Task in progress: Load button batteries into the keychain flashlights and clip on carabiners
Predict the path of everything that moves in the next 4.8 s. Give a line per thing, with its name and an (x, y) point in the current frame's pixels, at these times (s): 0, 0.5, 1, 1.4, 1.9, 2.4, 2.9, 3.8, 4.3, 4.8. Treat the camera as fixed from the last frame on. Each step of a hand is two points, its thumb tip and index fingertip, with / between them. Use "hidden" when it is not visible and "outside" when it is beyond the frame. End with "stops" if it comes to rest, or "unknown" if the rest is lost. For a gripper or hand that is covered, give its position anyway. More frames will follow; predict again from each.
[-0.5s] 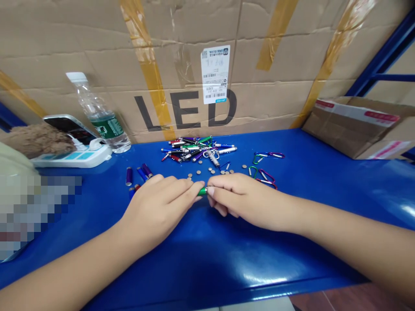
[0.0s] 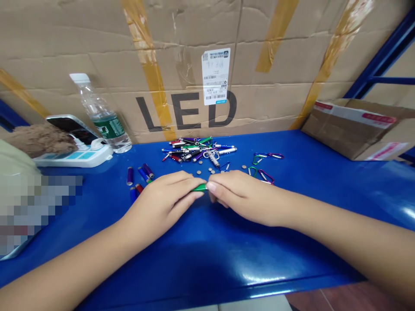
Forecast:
green keychain flashlight: (200, 187) (202, 188) (196, 184) (195, 185) (200, 195) (187, 185) (186, 189) (185, 188) (187, 192) (193, 201)
green carabiner: (257, 160) (257, 160) (255, 160) (254, 159) (226, 167) (211, 175) (206, 184) (206, 186) (209, 192) (209, 198)
silver flashlight end cap: (208, 189) (208, 188) (202, 182) (201, 183) (207, 193) (196, 179) (194, 186) (191, 182) (192, 186) (196, 198)
left hand: (200, 192)/(207, 189) (191, 191)/(202, 184) (197, 191)/(199, 181) (197, 191)/(199, 182) (201, 198)/(204, 193) (198, 185)/(195, 187) (194, 191)/(195, 189) (192, 190)/(192, 183) (192, 195)/(192, 188) (195, 199)/(193, 195)
right hand: (206, 186)/(216, 202) (202, 176)/(219, 210) (234, 153)/(240, 163) (261, 160)/(258, 164) (230, 170)/(224, 162) (209, 175)/(204, 171) (204, 182)/(207, 181) (209, 185)/(196, 167) (211, 193)/(193, 172) (210, 200)/(220, 217)

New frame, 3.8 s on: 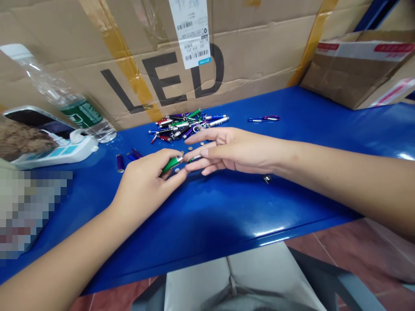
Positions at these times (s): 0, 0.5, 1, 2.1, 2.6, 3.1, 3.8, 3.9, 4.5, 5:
green keychain flashlight: (171, 164) (173, 169) (179, 177) (184, 175) (187, 178) (187, 178) (162, 134) (162, 134) (158, 140) (158, 140)
green keychain flashlight: hidden hidden hidden (149, 168) (149, 168) (149, 168) (149, 168) (149, 168) (154, 155) (185, 168)
green carabiner: (193, 159) (196, 164) (198, 171) (195, 162) (198, 165) (195, 166) (175, 138) (177, 145) stops
silver flashlight end cap: (180, 159) (182, 163) (188, 174) (194, 170) (196, 172) (196, 173) hidden hidden hidden hidden
left hand: (182, 166)/(182, 159) (183, 171)/(183, 165) (186, 175)/(185, 172) (197, 173)/(193, 163) (201, 175)/(198, 159) (199, 174)/(196, 158) (171, 134)/(170, 129) (164, 134)/(164, 129) (155, 159)/(159, 159) (186, 175)/(188, 171)
right hand: (197, 157)/(182, 142) (200, 165)/(179, 147) (201, 173)/(214, 188) (201, 169)/(206, 168) (207, 175)/(220, 185) (209, 177)/(222, 184) (214, 141)/(227, 148) (218, 136)/(230, 143) (235, 149)/(234, 151) (230, 152)/(230, 155)

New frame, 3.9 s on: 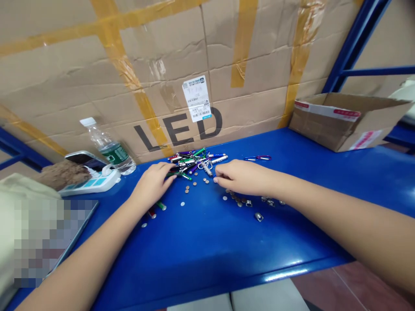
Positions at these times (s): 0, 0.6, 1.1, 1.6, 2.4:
green keychain flashlight: (160, 205) (166, 192) (189, 204) (194, 210) (188, 201)
left hand: (175, 173)/(175, 167) (167, 196)/(170, 194) (190, 210)/(192, 206) (193, 215)/(196, 212) (186, 205)/(192, 200)
right hand: (215, 179)/(226, 184) (230, 190)/(230, 190) (227, 191)/(227, 193) (200, 209)/(198, 206) (216, 181)/(215, 180)

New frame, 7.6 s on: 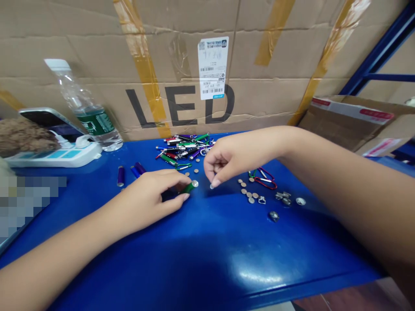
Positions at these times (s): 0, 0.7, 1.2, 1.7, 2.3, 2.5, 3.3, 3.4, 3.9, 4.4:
green keychain flashlight: (189, 187) (189, 187) (189, 188) (190, 188) (190, 191) (190, 189) (185, 176) (184, 175) (174, 162) (171, 159)
silver button battery: (195, 183) (195, 184) (195, 184) (196, 184) (200, 188) (200, 185) (190, 170) hidden hidden hidden
silver button battery: hidden hidden hidden hidden hidden hidden (195, 164) (189, 167) (175, 154) (171, 150)
left hand: (189, 195)/(193, 188) (189, 194)/(193, 188) (188, 194)/(192, 188) (189, 194)/(193, 187) (188, 196)/(196, 191) (189, 194)/(196, 189) (188, 183)/(188, 179) (188, 182)/(188, 178) (179, 170)/(175, 162) (176, 166)/(170, 158)
right hand: (215, 186)/(215, 187) (208, 162)/(207, 164) (214, 172)/(221, 171) (218, 173)/(224, 168) (213, 170)/(218, 169) (209, 169)/(215, 168) (201, 165)/(194, 164) (197, 168)/(191, 166) (220, 152)/(214, 150) (249, 163)/(253, 157)

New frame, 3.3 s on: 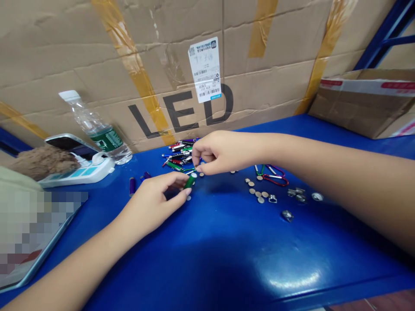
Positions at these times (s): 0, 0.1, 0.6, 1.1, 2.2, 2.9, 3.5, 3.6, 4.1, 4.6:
green keychain flashlight: (190, 181) (189, 180) (178, 169) (174, 166) (181, 173) (207, 200) (213, 204) (215, 209) (225, 221) (215, 204)
silver flashlight end cap: hidden hidden hidden hidden hidden (231, 182) (228, 202) (229, 209) (237, 222) (231, 201)
silver button battery: (198, 169) (192, 173) (177, 161) (173, 158) (180, 166) (217, 196) hidden hidden hidden hidden
left hand: (193, 189)/(194, 184) (192, 188)/(193, 183) (183, 176)/(179, 169) (180, 173)/(174, 166) (187, 181)/(179, 174) (206, 205)/(211, 199) (206, 210)/(221, 202) (208, 211)/(223, 204) (213, 220)/(228, 219) (206, 206)/(218, 197)
right hand: (203, 169)/(197, 169) (200, 173)/(195, 172) (222, 153)/(217, 152) (255, 161)/(259, 154) (287, 182)/(285, 183) (238, 184)/(234, 183) (232, 204)/(238, 208) (235, 208)/(239, 210) (240, 229)/(261, 239) (227, 207)/(242, 212)

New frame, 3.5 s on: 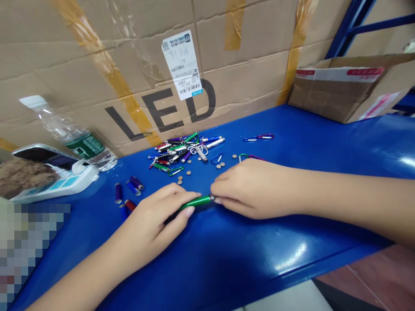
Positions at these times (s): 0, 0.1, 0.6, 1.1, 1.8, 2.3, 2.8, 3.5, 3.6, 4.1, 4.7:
green keychain flashlight: (197, 202) (200, 206) (209, 217) (197, 202) (189, 194) (195, 200) (190, 200) (190, 199) (189, 196) (194, 197) (192, 197)
silver flashlight end cap: (213, 198) (215, 204) (220, 216) (213, 197) (206, 188) (207, 197) (208, 195) (209, 191) (208, 190) (209, 192) (206, 192)
left hand: (190, 209)/(205, 199) (193, 210)/(208, 201) (196, 218)/(212, 215) (187, 206)/(201, 194) (188, 200)/(197, 189) (184, 205)/(197, 197) (190, 202)/(198, 192) (191, 202)/(199, 191) (190, 201)/(198, 191) (183, 202)/(194, 192) (185, 203)/(195, 191)
right hand: (217, 199)/(223, 202) (219, 203)/(225, 204) (223, 223)/(242, 230) (207, 204)/(225, 207) (203, 191)/(215, 195) (202, 193)/(221, 219) (201, 191)/(223, 209) (205, 187)/(222, 204) (208, 190)/(224, 205) (201, 180)/(221, 217) (204, 193)/(219, 208)

